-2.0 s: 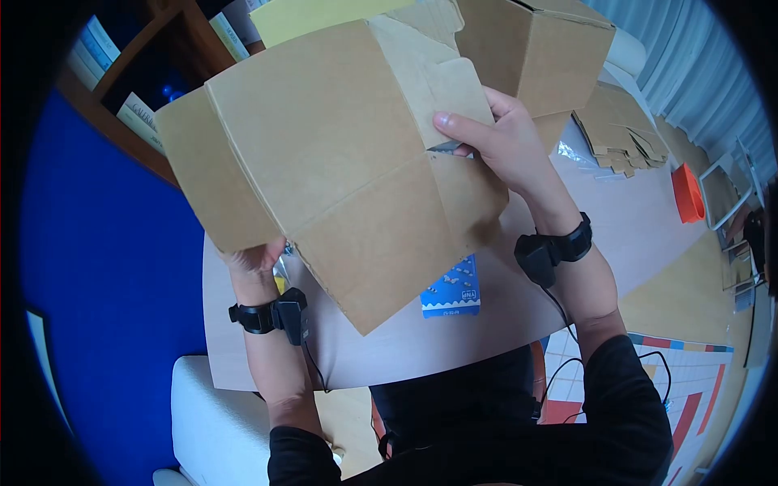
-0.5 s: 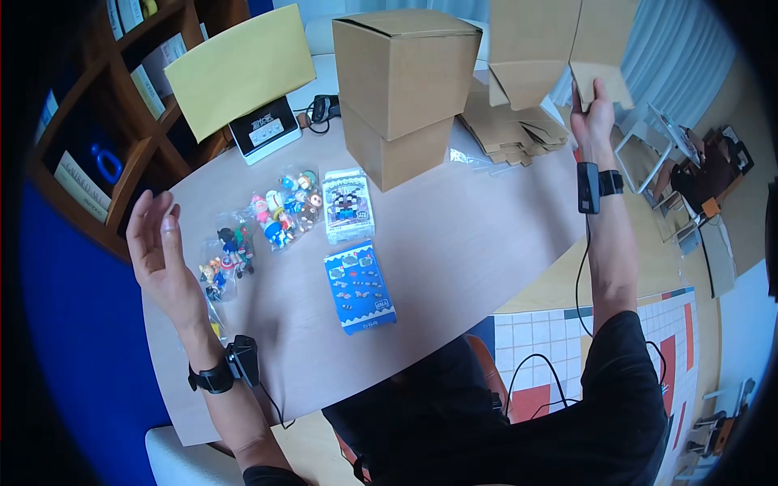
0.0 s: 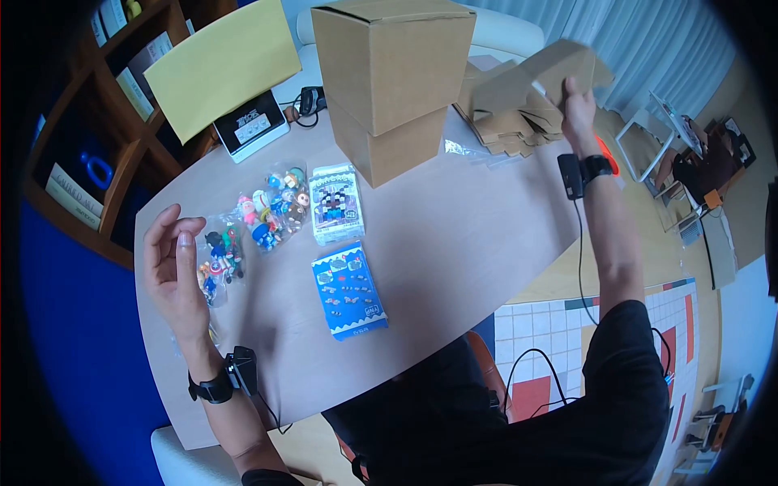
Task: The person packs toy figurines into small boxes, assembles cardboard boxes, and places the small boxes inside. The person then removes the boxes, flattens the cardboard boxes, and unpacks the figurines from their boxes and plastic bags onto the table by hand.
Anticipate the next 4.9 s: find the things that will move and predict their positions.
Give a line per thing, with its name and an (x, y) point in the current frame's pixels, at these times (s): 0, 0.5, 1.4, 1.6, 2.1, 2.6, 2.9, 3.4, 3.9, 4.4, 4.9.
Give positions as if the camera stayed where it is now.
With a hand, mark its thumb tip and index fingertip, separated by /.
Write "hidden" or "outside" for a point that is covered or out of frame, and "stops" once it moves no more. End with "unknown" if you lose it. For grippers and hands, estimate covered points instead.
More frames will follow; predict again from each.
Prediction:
flattened brown cardboard box: (541, 79) (495, 107) (474, 124) stops
blue toy box: (349, 289) (349, 289) (337, 283) (321, 269) (310, 205) (321, 222) stops
large brown cardboard box: (393, 63) (393, 63) (393, 63) (393, 63) (393, 63) (376, 58) (369, 63) (233, 219) (241, 284) (257, 284) (267, 302)
left hand: (187, 232)/(178, 205) (252, 252)/(250, 226) (345, 324)/(341, 252) (332, 316)/(327, 238) (311, 233)/(294, 187) (325, 97)/(313, 92) (285, 121)/(308, 95) (202, 256)/(207, 228) (186, 275)/(169, 237) (199, 264)/(197, 239) (183, 259)/(209, 267)
right hand: (570, 78)/(569, 72) (507, 119)/(494, 103) (381, 294)/(378, 276) (376, 301)/(357, 259) (453, 105)/(443, 98) (446, 56)/(423, 56) (451, 61)/(420, 57) (302, 201)/(289, 158) (299, 287)/(283, 227) (302, 262)/(280, 214) (291, 270)/(266, 256)

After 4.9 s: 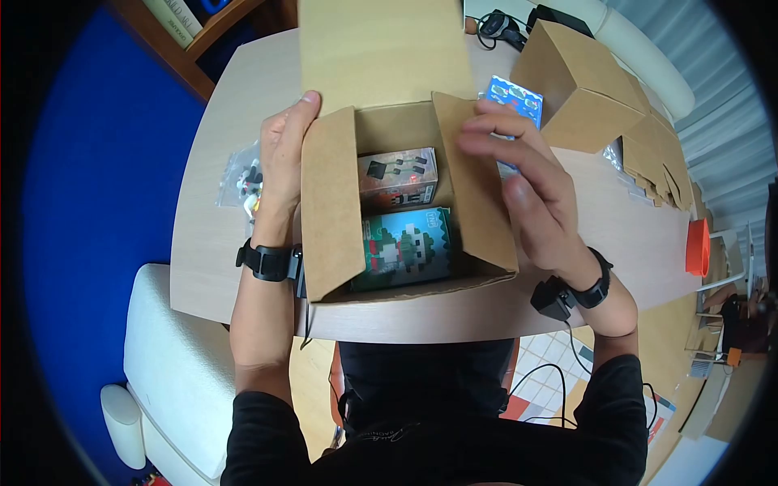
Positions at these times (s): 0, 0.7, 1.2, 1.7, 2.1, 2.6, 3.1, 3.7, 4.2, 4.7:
large brown cardboard box: (405, 200) (323, 239) (319, 240) (376, 215) (351, 189) (366, 212) (347, 243) (366, 251) (371, 218) (287, 167)
gray and orange toy box: (397, 179) (424, 166) (428, 166) (431, 167) (533, 55) (505, 106) stops
green toy box: (404, 247) (454, 227) (455, 227) (456, 227) (379, 235) (402, 244) (400, 215) (395, 157) (517, 86) (537, 62)
left hand: (307, 93)/(334, 120) (305, 105)/(335, 123) (321, 112)/(357, 113) (313, 118)/(326, 115) (242, 111)/(275, 88) (263, 111)/(298, 92) (291, 111)/(328, 107) (292, 115)/(333, 100) (275, 113)/(301, 107) unknown
right hand: (507, 184)/(465, 146) (522, 177)/(527, 127) (453, 172)/(447, 150) (454, 179)/(444, 142) (558, 65)/(546, 73) (470, 155)/(447, 91) (424, 291)/(422, 229) (464, 179)/(429, 92) (572, 99)/(548, 70) (557, 122)/(533, 97)

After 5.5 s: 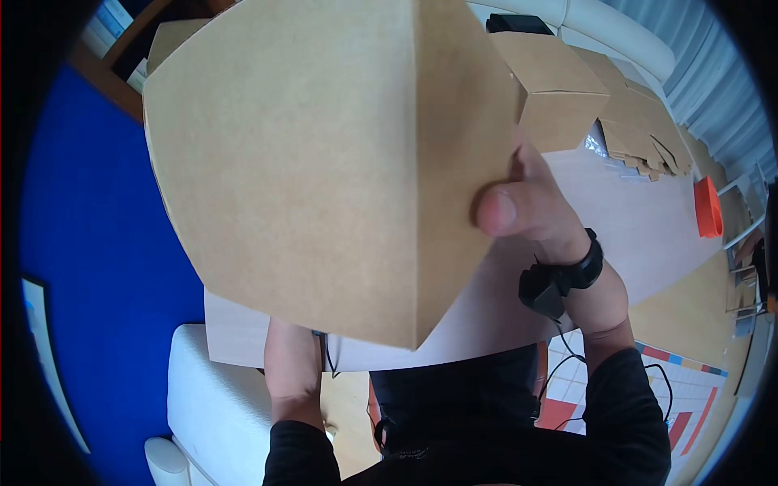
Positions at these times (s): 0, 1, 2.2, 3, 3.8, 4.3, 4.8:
large brown cardboard box: (334, 170) (359, 128) (337, 197) (241, 168) (539, 56) (618, 37) (629, 63)
right hand: (508, 193)/(425, 149) (485, 143)/(482, 129) (496, 437)/(436, 304) (431, 155)/(414, 78) (676, 90)/(662, 59) (696, 145)/(691, 109) (687, 165)/(686, 146)

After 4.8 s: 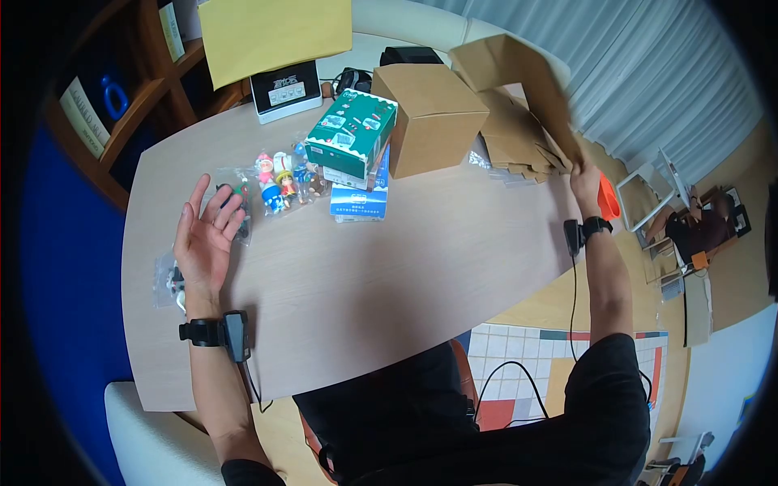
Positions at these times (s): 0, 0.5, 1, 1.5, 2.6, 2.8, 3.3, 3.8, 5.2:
blue toy box: (361, 197) (361, 197) (361, 197) (361, 197) (361, 197) (361, 197) (361, 197) (390, 178) (411, 175)
white toy box with dark pixel character: (359, 219) (359, 219) (359, 219) (359, 219) (359, 219) (359, 219) (359, 219) (387, 196) hidden
large brown cardboard box: (517, 79) (519, 88) (515, 123) (497, 127) stops
smaller brown cardboard box: (432, 118) (432, 118) (432, 118) (423, 120) (451, 142) (450, 155) (449, 227) (434, 266) (291, 242)
gray and orange toy box: (346, 179) (346, 179) (346, 179) (346, 179) (346, 179) (346, 179) (346, 179) (379, 158) hidden
green toy box: (353, 131) (353, 131) (353, 131) (353, 131) (353, 131) (353, 131) (353, 131) (378, 117) (400, 115)
left hand: (185, 204)/(210, 177) (209, 205)/(233, 183) (236, 207)/(259, 194) (241, 208)/(262, 195) (249, 206)/(267, 194) (251, 208)/(269, 195) (296, 218)/(310, 200) (360, 186)/(362, 172) (249, 167)/(259, 181)
right hand: (577, 160)/(575, 144) (588, 143)/(584, 123) (554, 163)/(558, 148) (406, 122)/(427, 88) (440, 105)/(457, 85) (465, 131)/(480, 105) (491, 243)/(505, 184) (485, 310)/(488, 229) (357, 195)/(336, 166)

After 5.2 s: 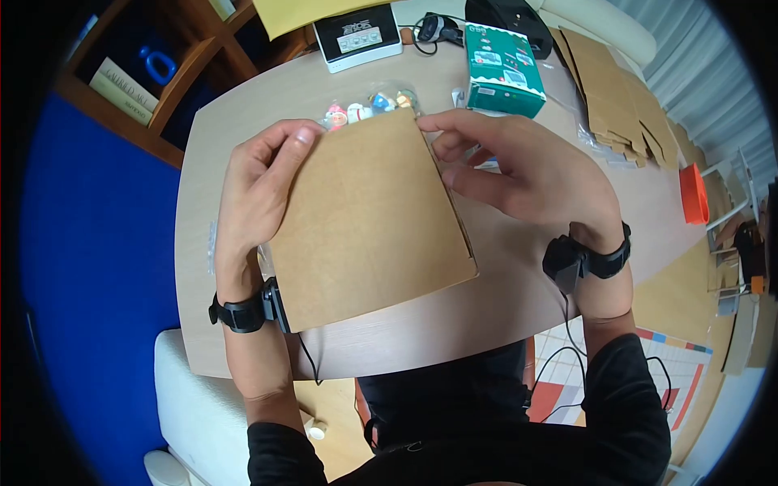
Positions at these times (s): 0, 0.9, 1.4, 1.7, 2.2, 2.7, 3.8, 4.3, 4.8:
smaller brown cardboard box: (368, 219) (386, 240) (373, 270) (397, 257) (406, 262) (392, 271) (378, 234) (386, 240) (386, 286)
orange and gray Bricks box: hidden (357, 251) (357, 251) (356, 266) (365, 272) (370, 283) (572, 142) (549, 174) (557, 157)
left hand: (312, 130)/(326, 145) (228, 130)/(253, 196) (238, 128)/(259, 191) (243, 122)/(258, 189) (247, 120)/(262, 187) (233, 121)/(251, 195) (242, 132)/(250, 188) (242, 127)/(250, 187) (214, 128)/(236, 212)
right hand: (458, 171)/(431, 130) (437, 212)/(434, 178) (408, 356)/(423, 339) (361, 262)/(376, 201) (357, 286)/(384, 224) (363, 286)/(382, 261) (603, 164)/(637, 75) (570, 147)/(583, 129) (372, 267)/(408, 245)

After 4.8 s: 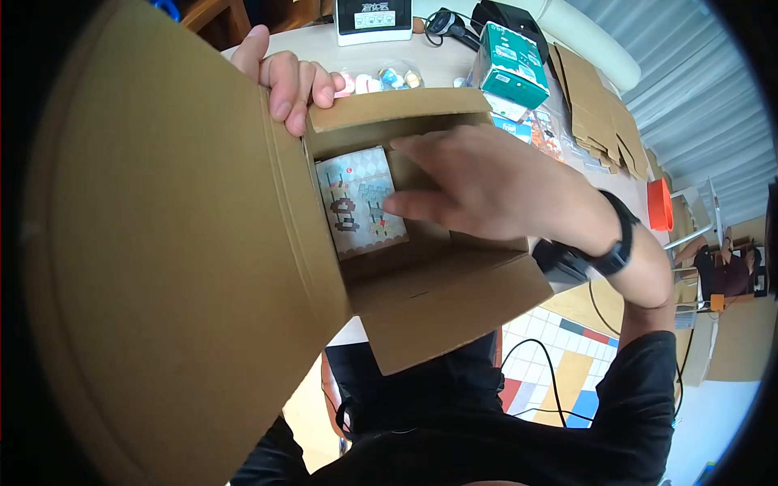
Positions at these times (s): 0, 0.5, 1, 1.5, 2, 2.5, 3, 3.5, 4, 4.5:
smaller brown cardboard box: (407, 219) (408, 205) (318, 145) (230, 146) (253, 115) (321, 73) (362, 87) (330, 97) (327, 104) (431, 78)
white patterned toy box: (361, 202) (346, 205) (553, 65) (446, 162) hidden hidden hidden (494, 185) hidden hidden
left hand: (261, 32)/(262, 117) (230, 37)/(242, 129) (155, 67)/(157, 127) (126, 120)/(135, 131) (101, 108)/(112, 103) (102, 55)/(124, 35) (95, 51)/(128, 17) (69, 103)/(104, 50) (47, 149)/(81, 74) (166, 65)/outside
right hand: (396, 196)/(425, 186) (358, 207)/(389, 202) (602, 84)/(600, 36) (465, 162)/(470, 129) (495, 73)/(400, 63) (562, 84)/(480, 53) (555, 146)/(470, 82) (428, 117)/(400, 121) (407, 102)/(404, 54) (534, 58)/(536, 13)

